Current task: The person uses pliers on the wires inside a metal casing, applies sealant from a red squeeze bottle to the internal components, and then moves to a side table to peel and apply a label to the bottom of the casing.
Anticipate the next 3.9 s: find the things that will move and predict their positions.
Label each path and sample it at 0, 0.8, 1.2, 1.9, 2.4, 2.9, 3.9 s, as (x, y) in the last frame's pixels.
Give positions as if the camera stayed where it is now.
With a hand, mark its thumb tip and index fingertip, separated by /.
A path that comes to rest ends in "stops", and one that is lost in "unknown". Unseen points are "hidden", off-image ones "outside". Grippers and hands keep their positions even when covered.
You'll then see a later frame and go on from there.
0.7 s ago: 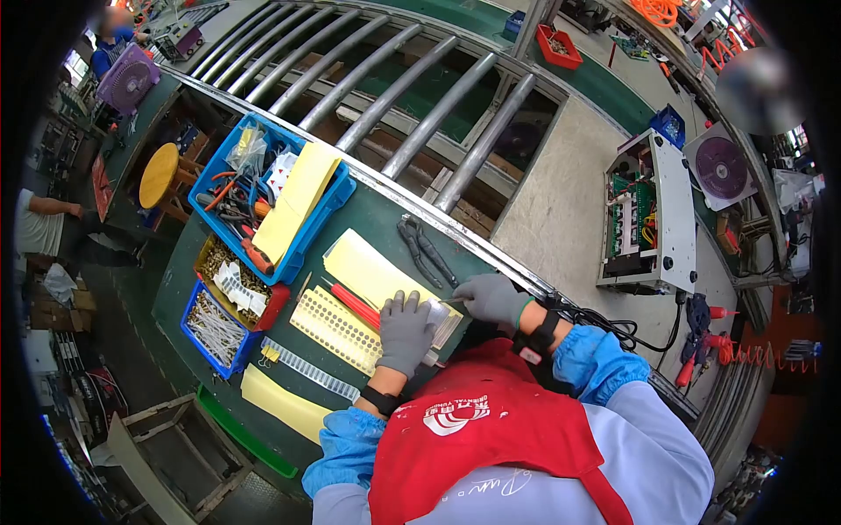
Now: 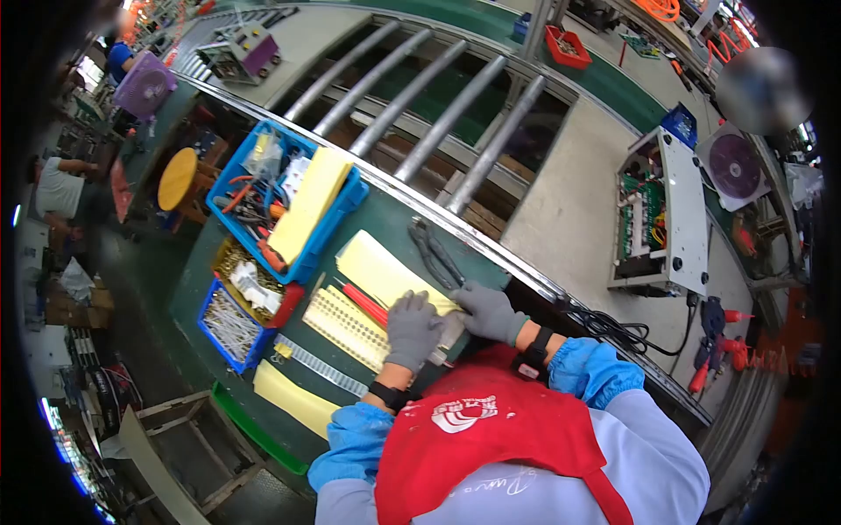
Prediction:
silver rectangular label: (449, 329) (403, 367) (432, 388) (684, 263) (716, 246) (689, 201) (691, 199)
yellow backing paper sheet: (393, 281) (377, 300) (278, 390) (299, 402) stops
metal tweezers: hidden hidden hidden (715, 261) (738, 242) (706, 198) (722, 237)
left hand: (441, 321)/(432, 310) (366, 325)/(361, 309) (293, 406)/(280, 398) (657, 291)/(643, 273) (720, 242)/(711, 243) (689, 194)/(680, 198) (697, 226)/(692, 197)
right hand: (463, 313)/(460, 303) (438, 373)/(429, 370) (461, 388)/(454, 383) (708, 278)/(695, 279) (735, 254)/(725, 259) (706, 203)/(700, 215) (719, 233)/(709, 239)

